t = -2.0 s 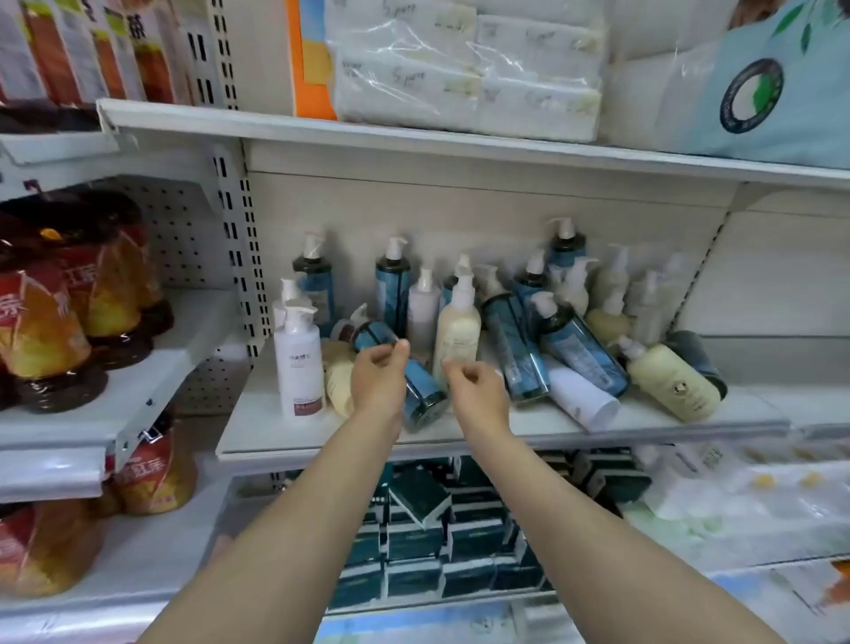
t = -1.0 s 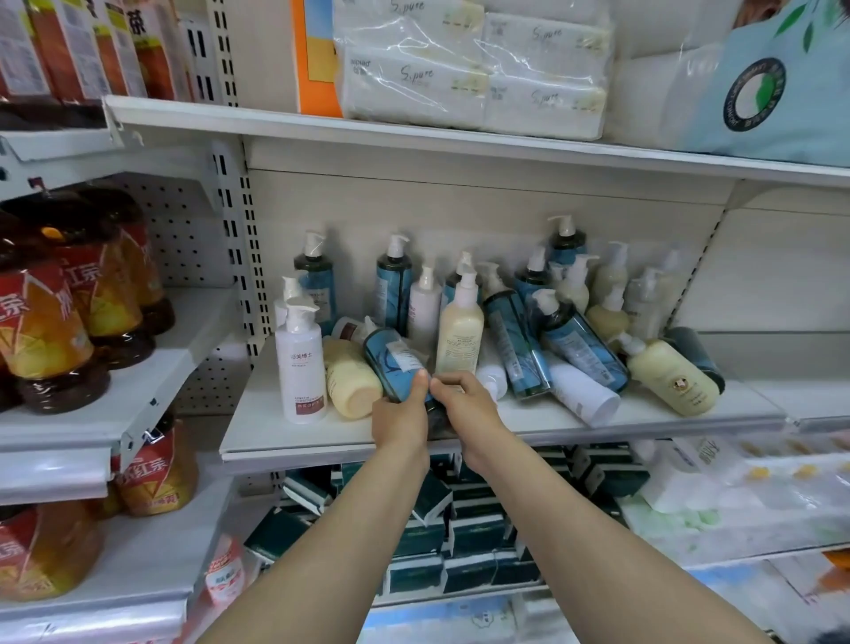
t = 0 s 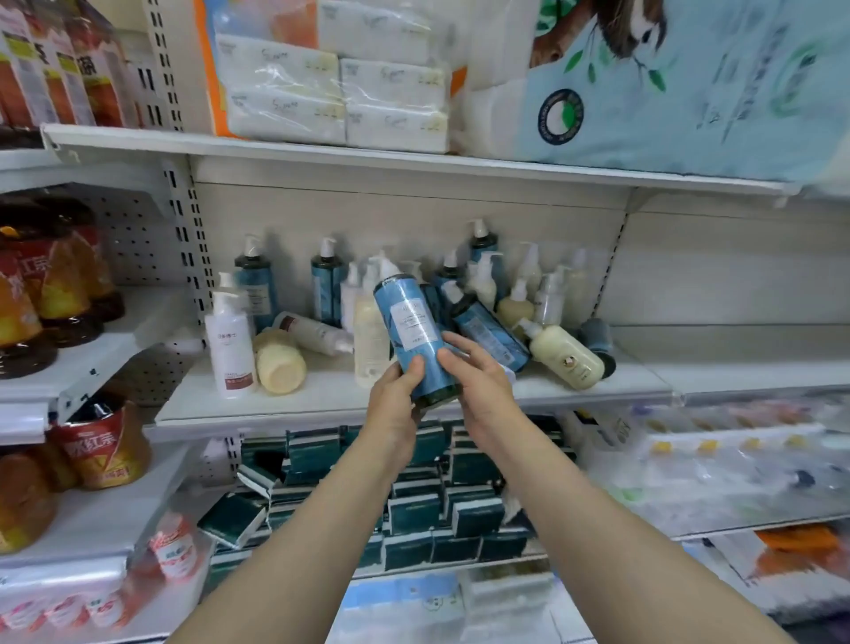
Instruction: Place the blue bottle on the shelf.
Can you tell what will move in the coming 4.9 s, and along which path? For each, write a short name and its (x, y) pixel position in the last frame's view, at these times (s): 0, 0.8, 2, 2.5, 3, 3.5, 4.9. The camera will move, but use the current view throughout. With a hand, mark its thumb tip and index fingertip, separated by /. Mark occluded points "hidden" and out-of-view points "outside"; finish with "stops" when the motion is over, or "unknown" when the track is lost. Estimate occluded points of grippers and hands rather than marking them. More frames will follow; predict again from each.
blue pump bottle: (414, 333) (681, 354) (793, 318) outside outside outside outside
left hand: (422, 359)/(425, 349) (685, 387)/(642, 366) (773, 341)/(756, 330) outside outside outside outside
right hand: (435, 356)/(438, 340) (689, 381)/(682, 356) (784, 336)/(773, 330) outside outside outside outside

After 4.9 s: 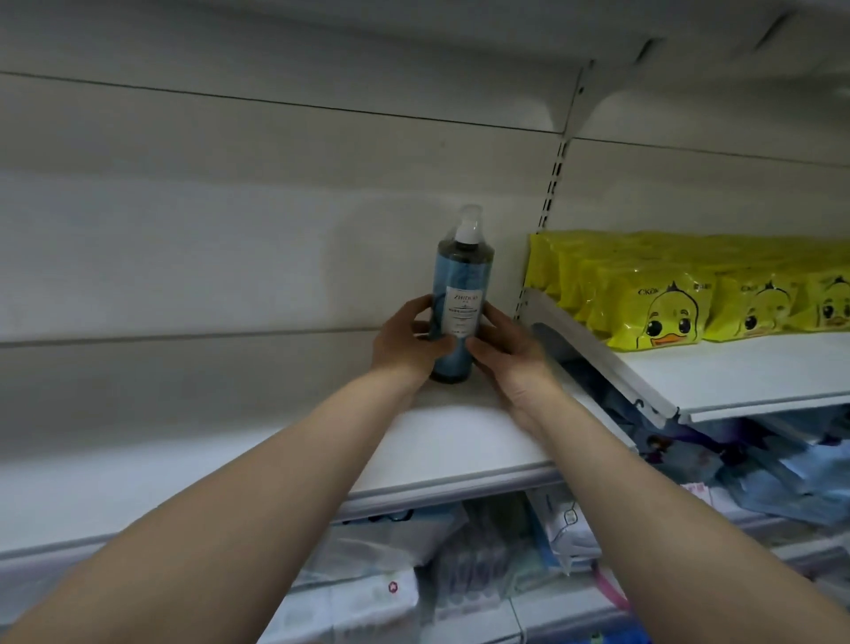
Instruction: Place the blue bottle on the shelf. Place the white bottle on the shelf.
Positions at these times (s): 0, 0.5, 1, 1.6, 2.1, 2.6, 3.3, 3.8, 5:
blue pump bottle: (460, 304) (480, 281) (484, 276) (487, 274) (495, 277) stops
left hand: (455, 339)/(436, 295) (482, 308)/(456, 286) (487, 304)/(461, 284) (488, 303)/(460, 283) (424, 284)/(389, 296) outside unknown
right hand: (464, 345)/(473, 304) (490, 312)/(490, 291) (495, 305)/(496, 285) (497, 308)/(500, 289) (478, 299)/(481, 302) outside unknown

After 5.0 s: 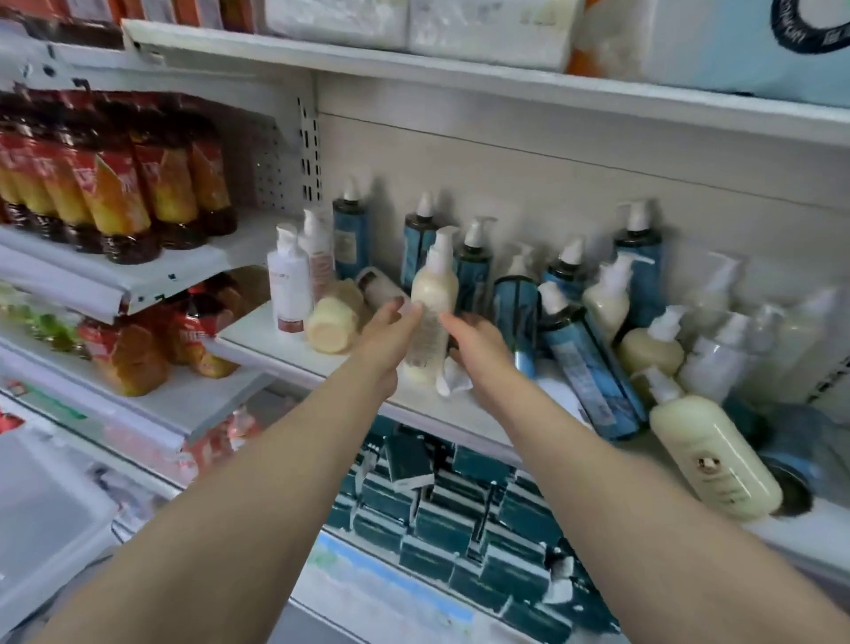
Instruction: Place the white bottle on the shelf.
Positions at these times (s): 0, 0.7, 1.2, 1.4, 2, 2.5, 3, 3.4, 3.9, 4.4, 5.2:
tall creamy white pump bottle: (432, 305) (437, 308) (559, 322) (705, 363) outside outside outside outside outside outside outside
left hand: (420, 301)/(401, 297) (416, 305)/(419, 298) (551, 324)/(550, 322) (719, 382)/(683, 353) outside outside outside outside outside outside outside
right hand: (435, 311)/(438, 314) (449, 300)/(444, 314) (594, 313)/(550, 326) (743, 354)/(680, 361) outside outside outside outside outside outside outside

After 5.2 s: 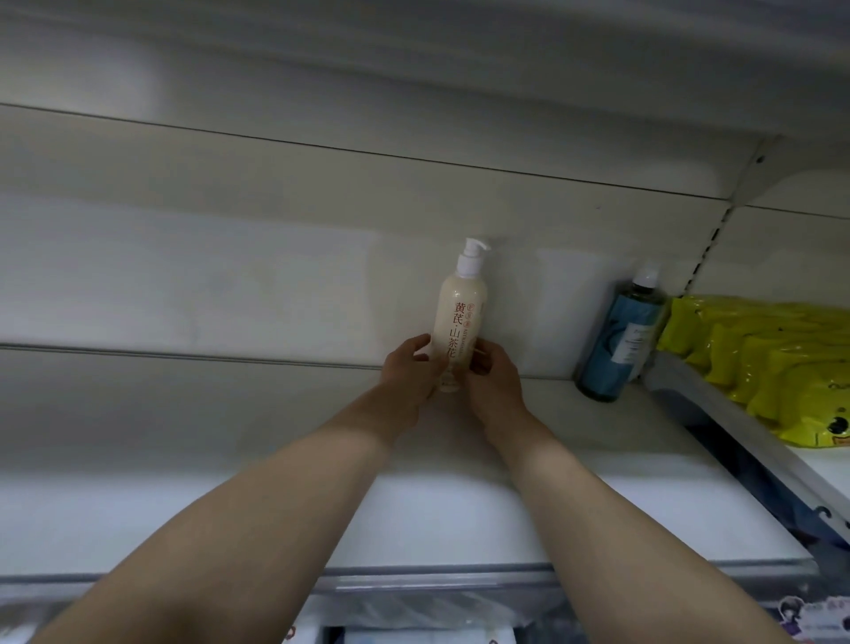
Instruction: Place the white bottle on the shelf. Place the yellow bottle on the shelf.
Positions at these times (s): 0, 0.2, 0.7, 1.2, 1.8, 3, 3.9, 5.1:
left hand: (447, 359)/(433, 339) (440, 358)/(416, 351) (209, 313)/(214, 313) outside unknown
right hand: (454, 371)/(467, 341) (453, 371)/(488, 354) (268, 297)/(322, 299) outside unknown

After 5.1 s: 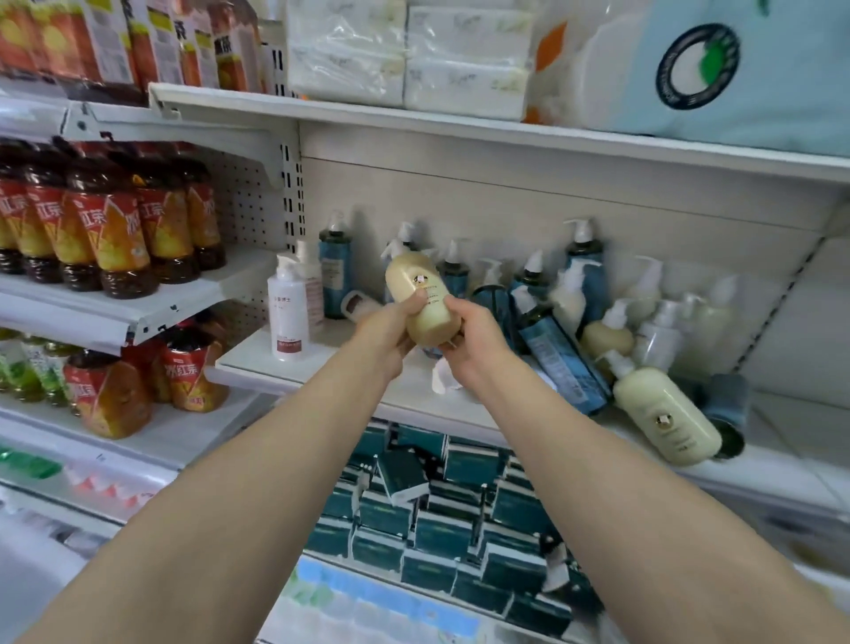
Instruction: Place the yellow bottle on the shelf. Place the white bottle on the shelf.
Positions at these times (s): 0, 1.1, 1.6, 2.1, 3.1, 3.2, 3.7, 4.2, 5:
squat yellow pump bottle: (421, 296) outside outside outside outside outside outside stops
left hand: (427, 298)/(420, 307) outside outside outside outside outside outside outside (801, 443)/(714, 442)
right hand: (443, 302)/(434, 305) outside outside outside outside outside outside outside (829, 430)/(844, 445)

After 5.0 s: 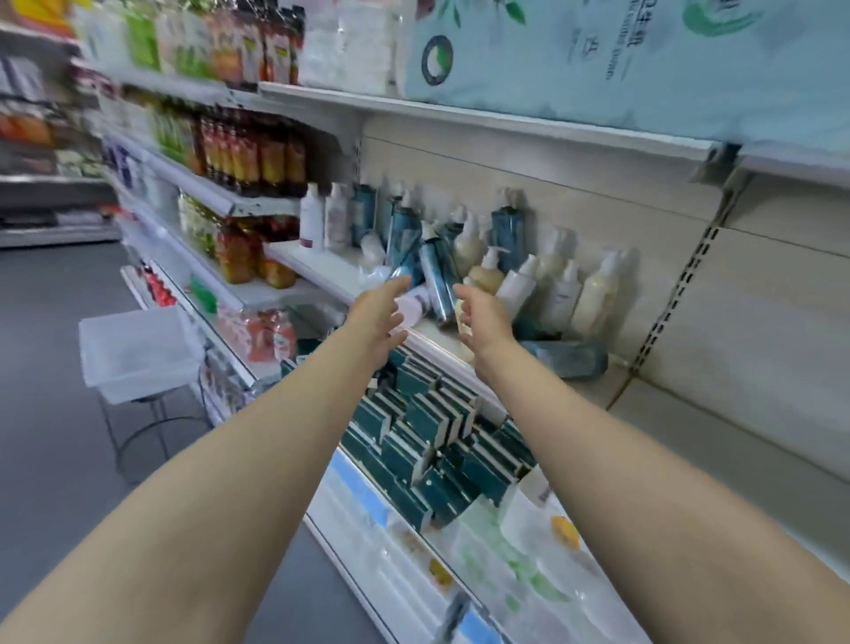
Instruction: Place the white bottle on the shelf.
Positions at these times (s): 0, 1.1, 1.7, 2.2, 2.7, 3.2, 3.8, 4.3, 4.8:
white pump bottle with maroon label: (312, 219) (312, 219) (308, 220) (320, 219) (383, 212) (529, 288) (770, 430) outside outside
left hand: (412, 280)/(402, 290) (291, 211)/(283, 223) (301, 217)/(307, 215) (315, 206)/(314, 210) (375, 193)/(376, 204) (521, 266)/(518, 276) (753, 420)/(754, 401) (845, 442)/(843, 418) outside
right hand: (450, 288)/(450, 296) (314, 215)/(317, 220) (298, 212)/(311, 212) (317, 207)/(319, 210) (380, 206)/(379, 208) (524, 282)/(526, 281) (781, 427)/(792, 437) outside outside

